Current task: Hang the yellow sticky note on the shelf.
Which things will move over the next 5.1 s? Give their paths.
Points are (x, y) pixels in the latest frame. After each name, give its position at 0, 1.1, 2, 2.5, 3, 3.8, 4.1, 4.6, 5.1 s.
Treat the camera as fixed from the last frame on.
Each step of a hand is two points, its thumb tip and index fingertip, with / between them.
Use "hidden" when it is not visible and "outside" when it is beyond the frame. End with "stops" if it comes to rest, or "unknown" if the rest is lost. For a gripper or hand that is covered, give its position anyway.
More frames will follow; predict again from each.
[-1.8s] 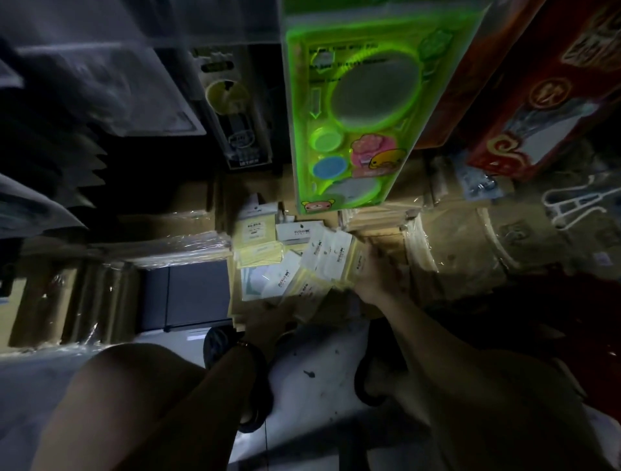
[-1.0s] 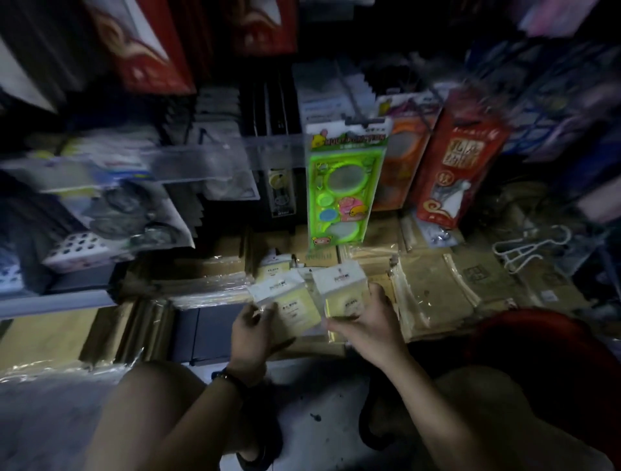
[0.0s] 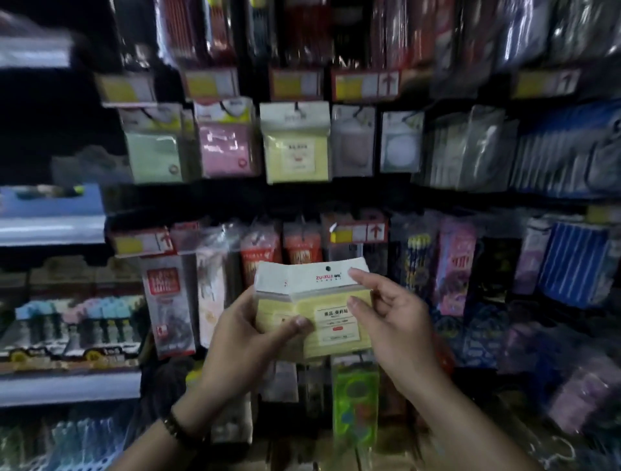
yellow sticky note pack: (330, 311) (286, 112) (284, 120) (268, 65) (268, 65) hidden hidden hidden hidden
yellow sticky note pack: (278, 307) (247, 212) (251, 212) (274, 183) (294, 156) (294, 145) stops
left hand: (301, 324)/(290, 296) (274, 205)/(273, 110) (271, 182)/(261, 149) (252, 156)/(249, 126) (272, 161)/(276, 126) (268, 147)/(266, 113) (277, 172)/(272, 123) (298, 299)/(301, 290) outside
right hand: (352, 303)/(351, 276) (324, 131)/(324, 115) (315, 160)/(324, 140) (302, 186)/(302, 164) (321, 148)/(325, 132) (320, 131)/(328, 121) (307, 154)/(324, 124) (341, 252)/(341, 249) outside

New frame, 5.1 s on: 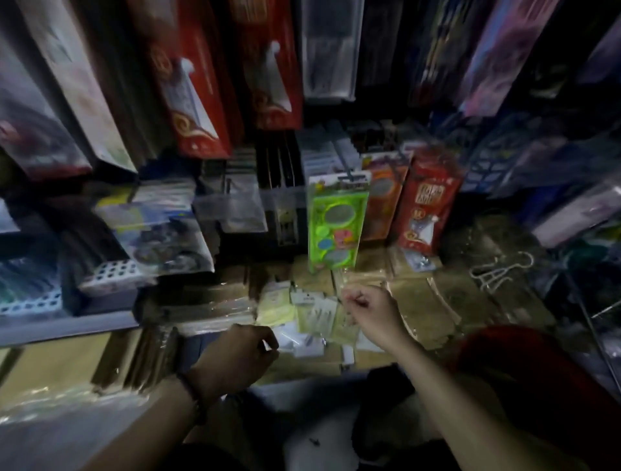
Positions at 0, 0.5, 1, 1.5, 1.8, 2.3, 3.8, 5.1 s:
yellow sticky note pack: (343, 323) (341, 320) (338, 312) (302, 315) (283, 317) (281, 317) hidden outside
left hand: (278, 352)/(277, 349) (296, 346)/(297, 346) (311, 345)/(307, 345) (302, 322)/(303, 322) (287, 322)/(281, 323) (285, 321)/(283, 317) outside unknown
right hand: (343, 302)/(340, 304) (341, 339)/(352, 314) (333, 334)/(353, 298) (332, 327)/(339, 312) (324, 339)/(339, 297) (322, 327)/(343, 300) outside unknown

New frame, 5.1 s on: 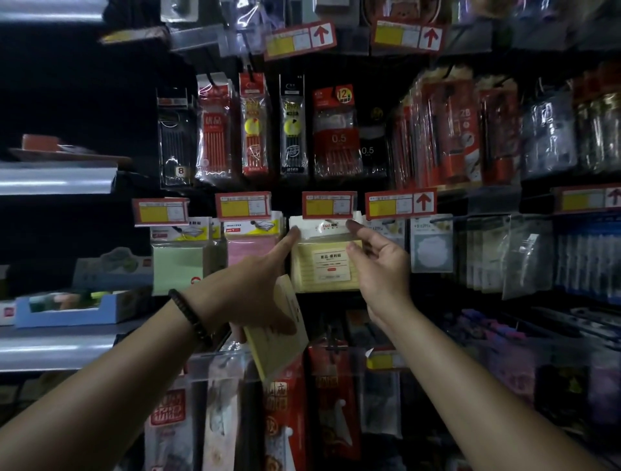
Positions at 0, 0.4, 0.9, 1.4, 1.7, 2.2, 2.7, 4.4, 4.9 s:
yellow sticky note pack: (278, 332) (278, 338) (291, 331) (323, 288) (327, 268) (327, 257) (324, 257) hidden hidden
left hand: (290, 326)/(298, 225) (289, 331)/(297, 236) (279, 306)/(289, 277) (300, 287)/(312, 262) (302, 278)/(304, 238) (299, 270)/(295, 226) (299, 265)/(295, 225) unknown
right hand: (350, 245)/(352, 226) (344, 248)/(351, 231) (342, 304)/(344, 301) (356, 285)/(356, 265) (357, 259)/(358, 238) (359, 251)/(363, 228) (357, 246)/(361, 228) unknown

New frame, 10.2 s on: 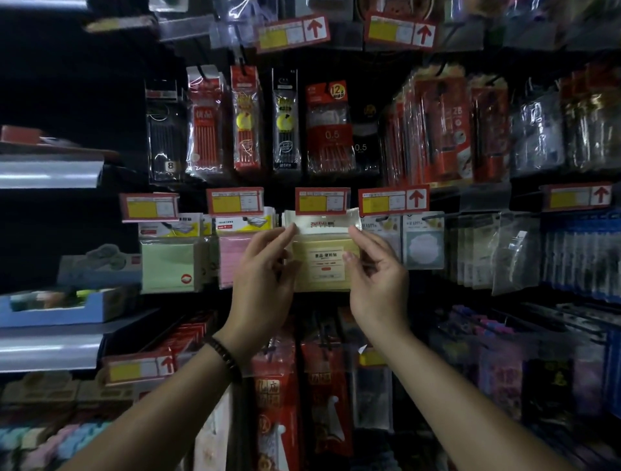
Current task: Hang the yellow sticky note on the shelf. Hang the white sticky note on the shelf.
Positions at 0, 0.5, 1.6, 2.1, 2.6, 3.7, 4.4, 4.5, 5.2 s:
left hand: (294, 263)/(292, 223) (292, 257)/(288, 221) outside outside outside outside outside outside outside
right hand: (347, 252)/(352, 227) (345, 248)/(350, 224) (396, 440)/(392, 443) outside outside outside outside outside outside

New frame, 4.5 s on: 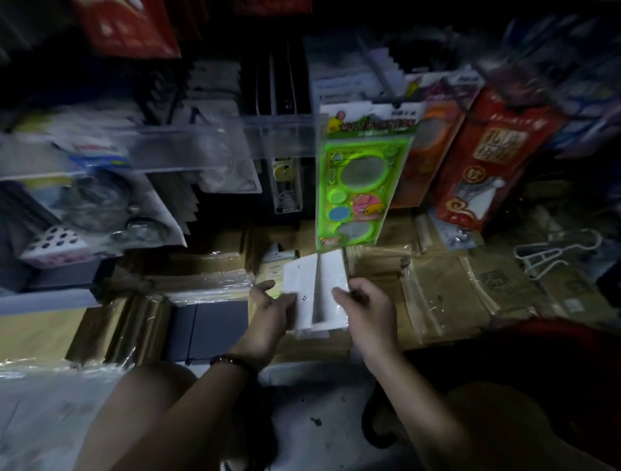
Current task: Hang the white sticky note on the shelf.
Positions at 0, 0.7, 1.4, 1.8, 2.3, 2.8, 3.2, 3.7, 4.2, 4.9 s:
white sticky note pack with blue print: (333, 289) (339, 303) hidden hidden hidden hidden hidden hidden hidden hidden
white sticky note pack: (300, 292) (282, 256) hidden hidden hidden hidden hidden hidden hidden hidden
left hand: (294, 293)/(279, 288) (306, 306)/(321, 283) unknown
right hand: (334, 291)/(339, 296) (346, 312)/(357, 259) unknown

